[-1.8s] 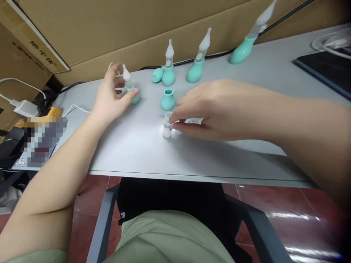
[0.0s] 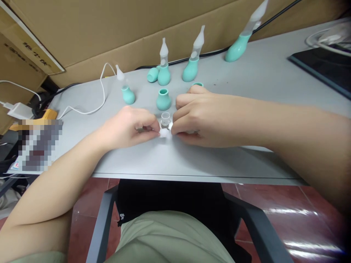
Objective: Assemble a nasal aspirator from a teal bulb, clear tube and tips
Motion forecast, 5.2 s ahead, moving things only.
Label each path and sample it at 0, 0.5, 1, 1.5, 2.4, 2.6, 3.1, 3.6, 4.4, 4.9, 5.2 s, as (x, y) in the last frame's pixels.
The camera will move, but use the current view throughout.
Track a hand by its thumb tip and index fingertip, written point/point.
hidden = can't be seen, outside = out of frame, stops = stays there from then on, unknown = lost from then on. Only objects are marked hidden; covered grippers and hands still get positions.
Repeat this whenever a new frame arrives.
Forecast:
white silicone nozzle tip: (164, 134) (160, 111) (159, 106) (160, 109) (161, 116) (161, 116) (160, 116) (159, 116) (160, 135) stops
left hand: (156, 132)/(157, 135) (162, 120)/(146, 120) (164, 111)/(145, 116) (163, 119)/(144, 118) (162, 123)/(155, 119) (164, 123)/(154, 121) (162, 122)/(158, 119) (158, 124)/(158, 119) (152, 131)/(162, 135) (163, 125)/(167, 115) (167, 126)/(168, 115)
right hand: (178, 128)/(187, 138) (165, 107)/(165, 112) (162, 105)/(164, 110) (155, 116)/(172, 111) (157, 122)/(156, 112) (158, 121)/(157, 115) (158, 122)/(167, 114) (156, 118)/(164, 111) (174, 111)/(184, 121) (173, 113)/(184, 124) (168, 121)/(183, 127)

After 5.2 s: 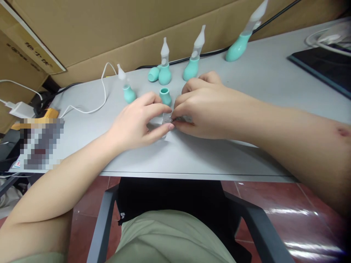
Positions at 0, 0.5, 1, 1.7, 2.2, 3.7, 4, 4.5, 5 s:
left hand: (169, 124)/(170, 114) (161, 116)/(169, 115) (161, 119)/(165, 122) (158, 112)/(161, 115) (156, 113)/(160, 115) (166, 112)/(163, 117) (168, 110)/(161, 116) (170, 111)/(161, 118) (177, 120)/(160, 118)
right hand: (169, 120)/(184, 126) (179, 114)/(186, 126) (178, 116)/(180, 127) (178, 113)/(173, 120) (177, 112)/(177, 114) (168, 112)/(167, 119) (167, 111)/(165, 118) (165, 112)/(168, 118) (164, 115)/(168, 115)

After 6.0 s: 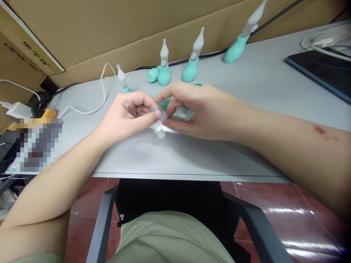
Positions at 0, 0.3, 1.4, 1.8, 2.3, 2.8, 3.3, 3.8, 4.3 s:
clear plastic tube: (161, 115) (162, 115) (168, 102) (181, 76) (189, 68) (178, 83) (172, 89) (172, 88) (168, 98)
teal bulb: (164, 103) (164, 103) (164, 103) (164, 103) (164, 103) (164, 103) (163, 104) (155, 103) (150, 109)
left hand: (158, 116)/(157, 116) (157, 117)/(158, 118) (166, 115)/(162, 103) (160, 98)/(159, 95) (153, 102)/(155, 97) (152, 109)/(157, 95) (162, 109)/(165, 99) (166, 102)/(161, 107) (167, 104)/(157, 113)
right hand: (167, 121)/(157, 109) (167, 119)/(153, 110) (172, 106)/(151, 101) (175, 86)/(168, 77) (170, 86)/(182, 69) (169, 94)/(171, 83) (163, 96)/(174, 85) (166, 96)/(179, 87) (166, 103)/(166, 98)

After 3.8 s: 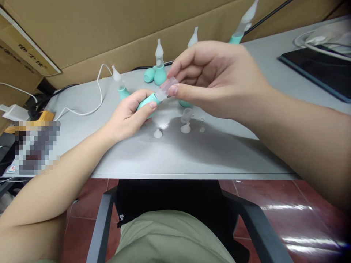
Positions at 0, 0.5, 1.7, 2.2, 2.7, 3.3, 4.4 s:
white silicone nozzle tip: (158, 133) (158, 133) (158, 133) (158, 133) (157, 135) (162, 105) (161, 108)
clear plastic tube: (166, 88) (163, 98) (161, 109) (160, 106) (145, 99) (148, 101) (154, 111)
teal bulb: (148, 104) (144, 110) (144, 114) (142, 112) (138, 112) (141, 116) (139, 117)
left hand: (160, 102)/(157, 108) (162, 104)/(153, 113) (162, 114)/(154, 119) (160, 110)/(157, 112) (148, 107)/(145, 103) (152, 110)/(152, 104) (154, 116)/(154, 120)
right hand: (161, 96)/(173, 87) (160, 103)/(160, 99) (160, 112)/(149, 111) (157, 110)/(147, 110) (161, 130)/(165, 138) (161, 107)/(167, 107) (164, 107)/(165, 112)

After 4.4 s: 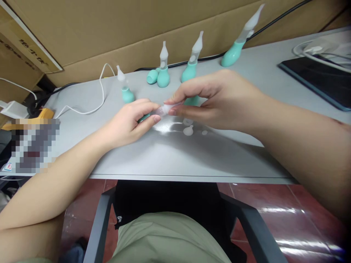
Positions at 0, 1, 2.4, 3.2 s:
white silicone nozzle tip: (166, 110) (163, 112) (170, 121) (166, 109)
clear plastic tube: (157, 113) (156, 113) (160, 122) (158, 112)
left hand: (158, 117)/(158, 121) (156, 116)/(153, 124) (165, 126)/(162, 131) (169, 116)/(159, 123)
right hand: (169, 109)/(170, 114) (163, 111)/(166, 117) (169, 123)/(172, 129) (164, 110)/(164, 111)

